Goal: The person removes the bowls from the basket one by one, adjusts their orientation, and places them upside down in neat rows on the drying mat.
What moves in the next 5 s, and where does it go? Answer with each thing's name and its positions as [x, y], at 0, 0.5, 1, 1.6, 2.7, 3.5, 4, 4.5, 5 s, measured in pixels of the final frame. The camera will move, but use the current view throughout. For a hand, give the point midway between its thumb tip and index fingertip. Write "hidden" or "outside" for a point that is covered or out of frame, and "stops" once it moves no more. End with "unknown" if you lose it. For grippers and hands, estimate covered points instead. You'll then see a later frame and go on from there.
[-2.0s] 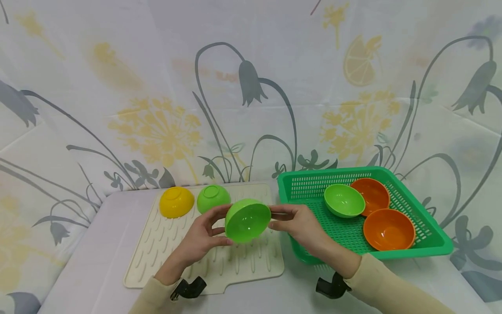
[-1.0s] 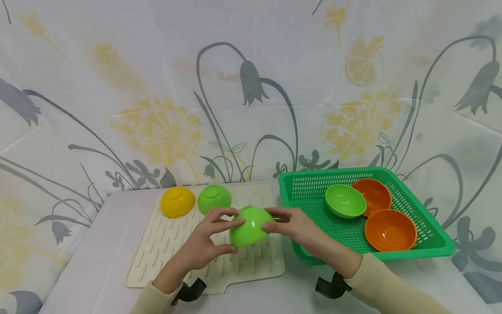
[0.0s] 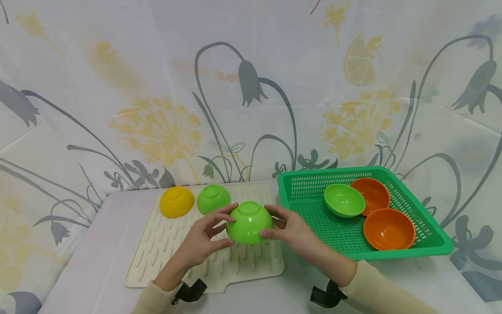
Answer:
green plastic bowl: [249, 223] [243, 222] [240, 216] [245, 201] [248, 198] stops
left hand: [237, 231] [238, 220] [237, 214] [244, 200] [245, 198] stops
right hand: [264, 217] [257, 219] [254, 213] [258, 203] [259, 201] [253, 195] [293, 175] [341, 156] [349, 171]

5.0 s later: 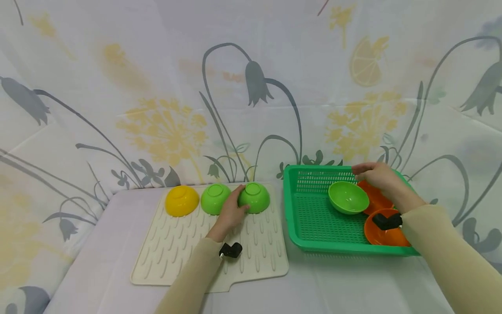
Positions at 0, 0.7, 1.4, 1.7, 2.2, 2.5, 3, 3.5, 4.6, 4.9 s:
green plastic bowl: [348, 197] [341, 199] [340, 195] [340, 193] [339, 192] [337, 194] [328, 197] [320, 203] [287, 219] [280, 221]
left hand: [249, 194] [249, 194] [249, 194] [249, 194] [249, 194] [247, 194] [250, 190] [265, 202] [276, 220] [273, 220]
right hand: [355, 172] [354, 191] [353, 188] [354, 183] [351, 182] [348, 183] [339, 184] [330, 189] [300, 203] [295, 204]

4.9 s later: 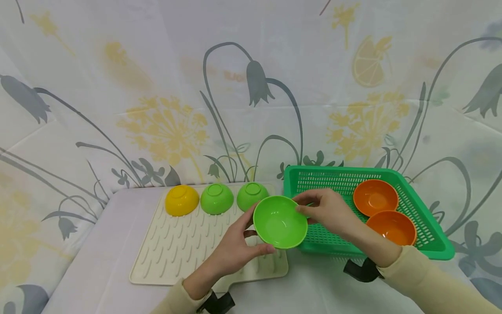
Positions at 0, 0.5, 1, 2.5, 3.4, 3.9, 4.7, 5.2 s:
green plastic bowl: [280, 222] [270, 227] [263, 227] [252, 218] [260, 231] [258, 234] [252, 233] [234, 231]
left hand: [273, 221] [261, 225] [253, 225] [242, 225] [253, 243] [249, 233] [247, 232] [233, 229]
right hand: [295, 205] [288, 212] [283, 216] [276, 218] [274, 221] [272, 225] [262, 230] [246, 228]

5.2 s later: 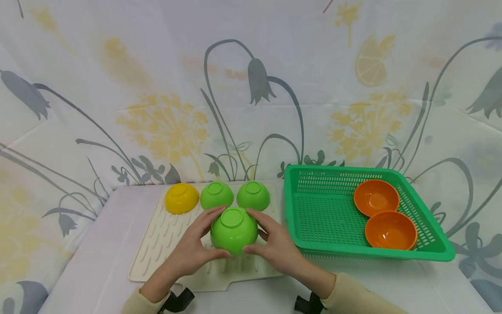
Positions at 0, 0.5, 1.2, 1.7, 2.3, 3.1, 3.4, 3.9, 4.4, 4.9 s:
green plastic bowl: [234, 230] [218, 229] [198, 226] [178, 229] [171, 232] stops
left hand: [232, 228] [216, 228] [197, 226] [179, 227] [172, 229] stops
right hand: [246, 228] [232, 225] [213, 228] [192, 232] [185, 238] [196, 230] [219, 223] [285, 207] [361, 170] [384, 171]

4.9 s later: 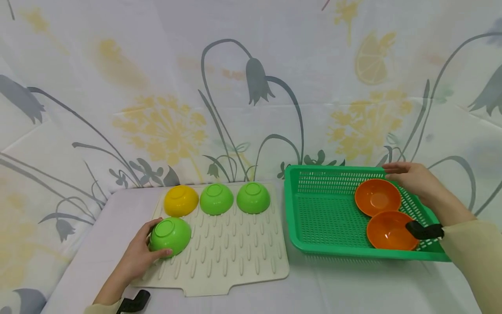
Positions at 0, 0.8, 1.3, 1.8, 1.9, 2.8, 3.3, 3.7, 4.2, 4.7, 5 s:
orange plastic bowl: [378, 197] [366, 197] [365, 188] [358, 188] [354, 188] [329, 204] [314, 216] [296, 225] [273, 230] [255, 229] [249, 228]
left hand: [171, 234] [170, 233] [171, 232] [170, 233] [169, 233] [172, 223] [190, 215] [214, 221] [242, 230] [242, 228] [238, 226]
right hand: [385, 170] [378, 184] [381, 180] [373, 178] [368, 178] [342, 191] [326, 200] [310, 209] [288, 214] [272, 215] [267, 215]

